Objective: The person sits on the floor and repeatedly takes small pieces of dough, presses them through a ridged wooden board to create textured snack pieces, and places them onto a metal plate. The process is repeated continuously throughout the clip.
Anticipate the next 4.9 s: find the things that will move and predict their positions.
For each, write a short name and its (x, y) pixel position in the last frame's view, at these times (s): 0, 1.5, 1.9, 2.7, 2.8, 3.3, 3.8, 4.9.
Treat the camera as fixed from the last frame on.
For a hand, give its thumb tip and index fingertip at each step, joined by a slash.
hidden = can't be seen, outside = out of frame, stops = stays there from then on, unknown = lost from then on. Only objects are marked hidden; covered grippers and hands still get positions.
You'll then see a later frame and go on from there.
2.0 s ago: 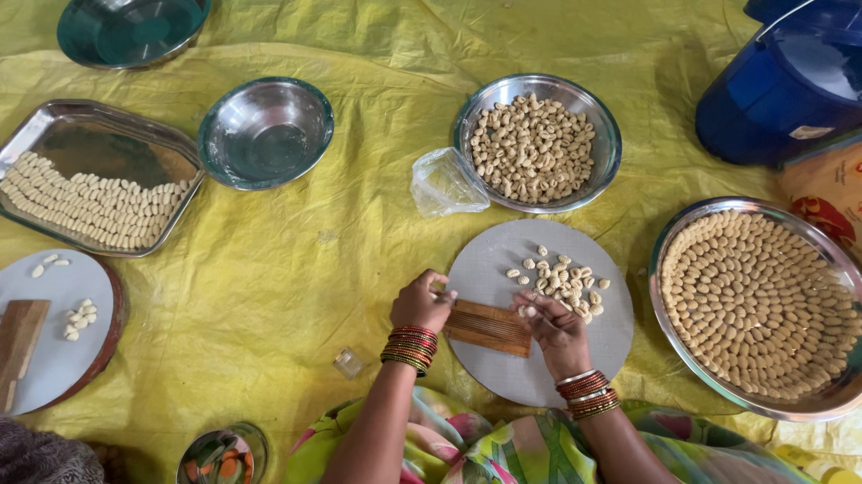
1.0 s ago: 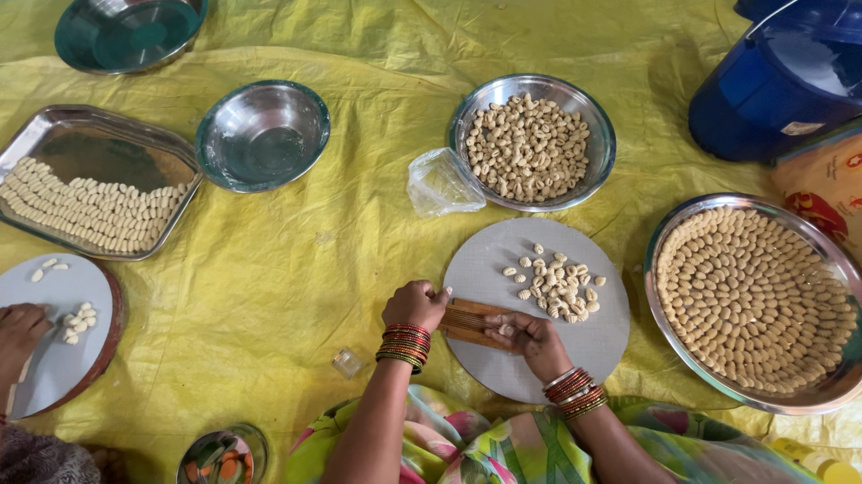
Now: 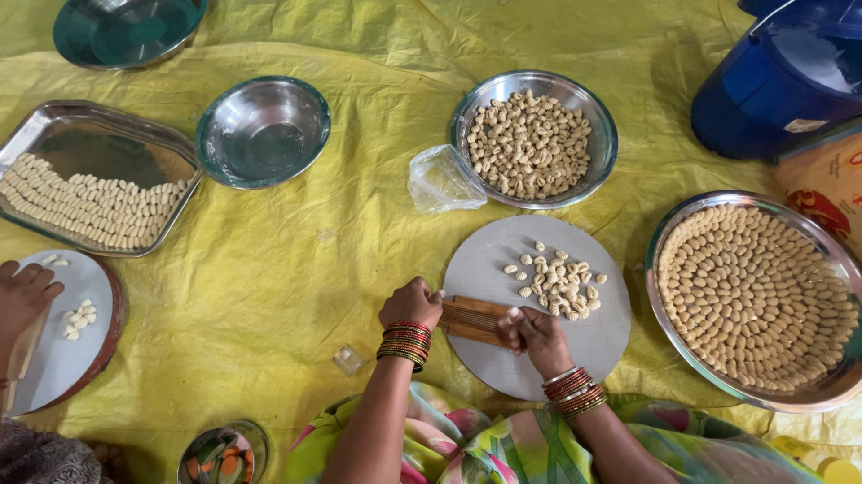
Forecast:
large dough lump: hidden (445, 293) (451, 294) (444, 294) (443, 293) (438, 292) hidden (448, 316)
left hand: (440, 292)/(426, 300) (472, 292)/(453, 303) (477, 291)/(455, 304) (470, 294)/(450, 303) (470, 293)/(448, 304) (465, 293)/(444, 301) (442, 292)/(424, 303) (461, 268)/(457, 290)
right hand: (514, 313)/(504, 327) (515, 317)/(512, 312) (503, 319)/(504, 314) (516, 322)/(513, 317) (518, 322)/(516, 317) (527, 324)/(523, 318) (532, 319)/(523, 315) (502, 322)/(509, 296)

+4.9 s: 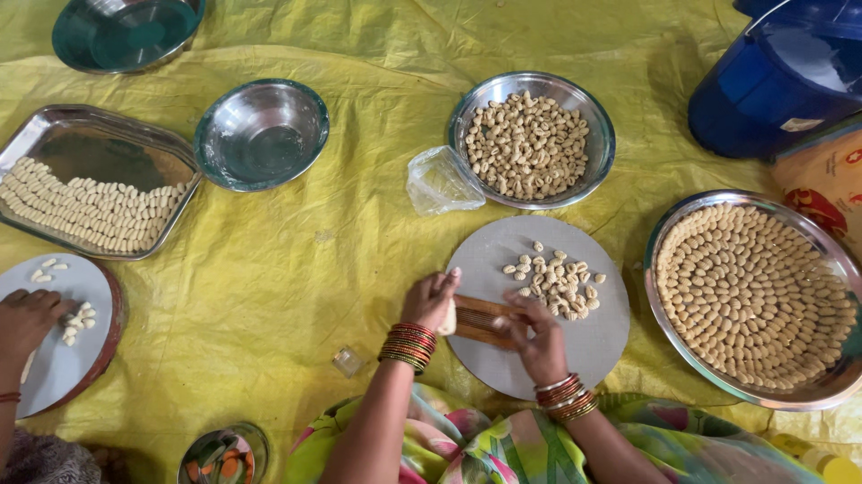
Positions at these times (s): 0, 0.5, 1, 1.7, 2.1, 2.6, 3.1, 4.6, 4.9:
large dough lump: (446, 316) (475, 333) (481, 339) (486, 339) (480, 336) (474, 340) (482, 347) (446, 303) (448, 301)
left hand: (458, 268)/(455, 290) (483, 281)/(503, 307) (500, 302)/(498, 335) (502, 304)/(494, 346) (483, 290)/(498, 325) (489, 297)/(472, 348) (500, 313)/(493, 358) (468, 293)/(470, 272) (470, 285)/(472, 279)
right hand: (499, 321)/(506, 295) (484, 345)/(482, 319) (499, 335)/(503, 320) (524, 312)/(526, 305) (523, 310)/(519, 304) (496, 334)/(492, 323) (528, 308)/(532, 299) (513, 309)/(512, 310) (518, 305)/(509, 308)

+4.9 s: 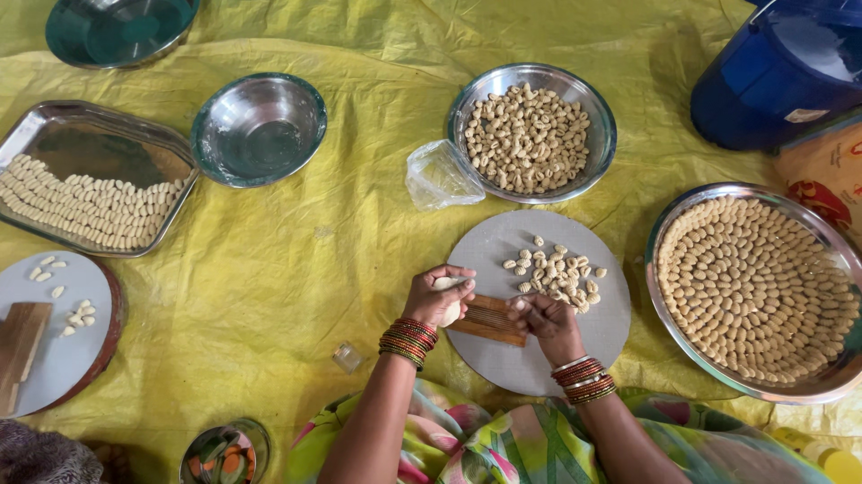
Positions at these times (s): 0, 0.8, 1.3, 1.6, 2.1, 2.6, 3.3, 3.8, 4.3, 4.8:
large dough lump: (448, 300) hidden hidden (432, 288) (441, 294) (447, 297) (439, 294) (434, 293) (422, 294) hidden
small dough piece: (517, 304) (520, 309) (521, 307) (520, 307) (513, 306) (499, 314) (502, 313) (509, 315) (515, 319) (523, 321)
left hand: (471, 283)/(472, 277) (436, 296)/(424, 292) (448, 283)/(434, 296) (458, 283)/(442, 297) (464, 288)/(446, 302) (471, 292)/(452, 302) (460, 289)/(441, 302) (456, 290)/(436, 300) (445, 292)/(426, 301) (434, 293)/(416, 303)
right hand: (520, 303)/(511, 306) (525, 310)/(526, 290) (530, 297)/(521, 305) (522, 310)/(521, 304) (513, 308)/(508, 299) (504, 317)/(502, 309) (512, 314)/(510, 309) (519, 318)/(518, 311) (523, 318)/(523, 313) (538, 311)/(523, 312)

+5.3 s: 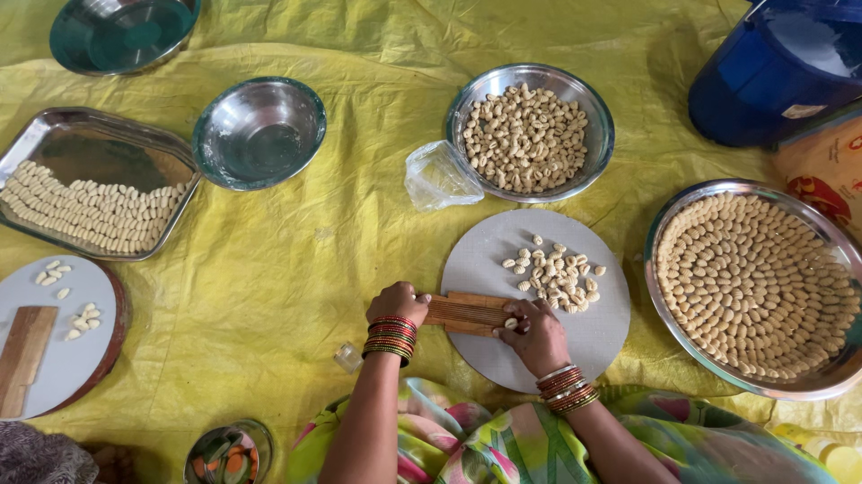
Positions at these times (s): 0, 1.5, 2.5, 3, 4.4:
large dough lump: hidden (478, 328) (480, 324) (458, 310) hidden
small dough piece: hidden hidden (509, 309) (541, 292) (528, 297)
left hand: (429, 297)/(412, 300) (480, 282)/(502, 309) (504, 313)/(499, 323) (472, 299)/(482, 283) (443, 286)/(430, 298)
right hand: (498, 334)/(509, 308) (489, 335)/(484, 318) (517, 313)/(519, 300) (550, 289)/(548, 283) (529, 297)/(528, 294)

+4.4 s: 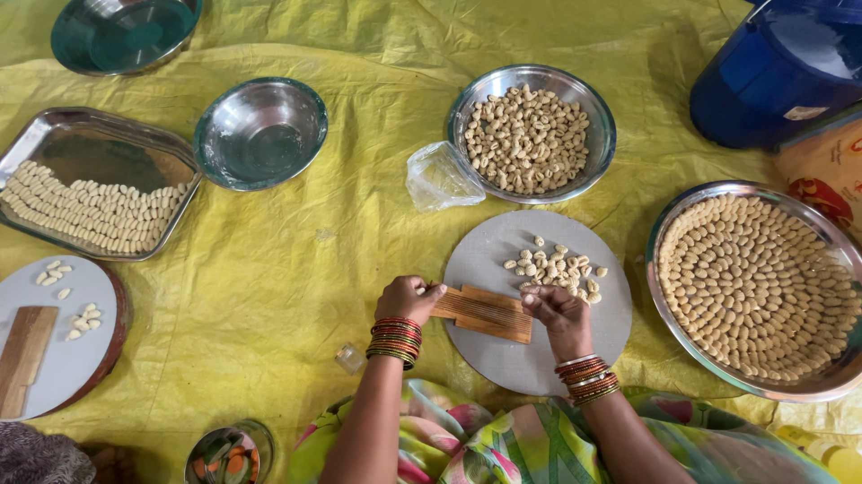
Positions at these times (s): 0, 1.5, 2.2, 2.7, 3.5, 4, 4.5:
small dough piece: (529, 298) (499, 316) (502, 314) (508, 314) (517, 318) (523, 320) (556, 293)
left hand: (445, 288)/(431, 299) (470, 300)/(449, 313) (465, 298)/(443, 307) (458, 298)/(438, 310) (449, 300)/(426, 313) (440, 298)/(424, 308) (444, 277)/(437, 282)
right hand: (531, 299)/(529, 295) (506, 318)/(501, 311) (509, 315)/(508, 308) (518, 315)/(515, 309) (527, 318)/(527, 314) (534, 312)/(528, 307) (540, 292)/(554, 277)

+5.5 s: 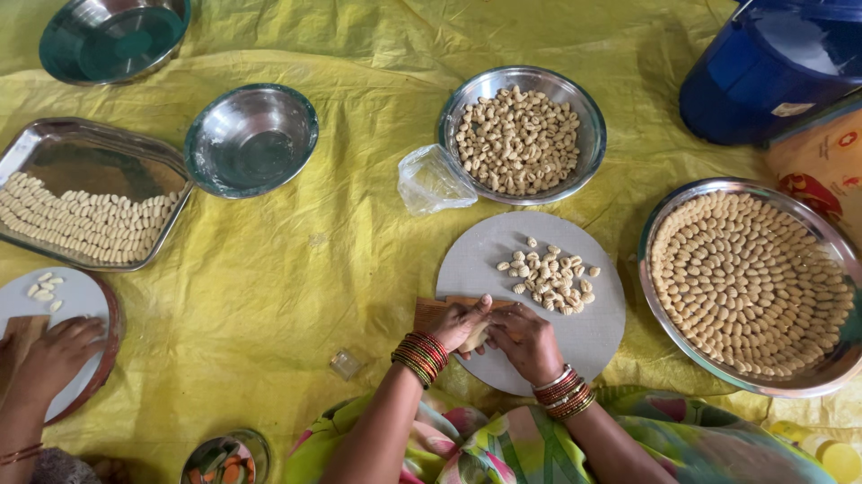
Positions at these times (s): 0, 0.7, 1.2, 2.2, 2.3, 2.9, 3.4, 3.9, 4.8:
ridged wooden board: (461, 316) (461, 316) (461, 316) (461, 316) (461, 316) (476, 321) (480, 316) stops
large dough lump: (473, 335) (474, 337) (422, 303) (427, 308) (428, 304) hidden hidden (438, 298) (429, 298)
small dough piece: hidden hidden (528, 297) (522, 302) (521, 299) (520, 310) (516, 308) (497, 317) (502, 317)
left hand: (487, 299)/(490, 334) (493, 317)/(488, 328) (416, 260)/(428, 284) (437, 296)/(441, 279) (434, 289)/(437, 272) (434, 304)/(409, 297) (442, 294)/(430, 309) (463, 298)/(446, 308) (452, 298)/(434, 307)
right hand: (493, 332)/(491, 316) (541, 296)/(544, 291) (541, 301)/(531, 289) (522, 298)/(516, 303) (521, 297)/(511, 308) (518, 310)/(508, 297) (518, 307)/(513, 302) (503, 320)/(498, 311) (511, 316)/(509, 310)

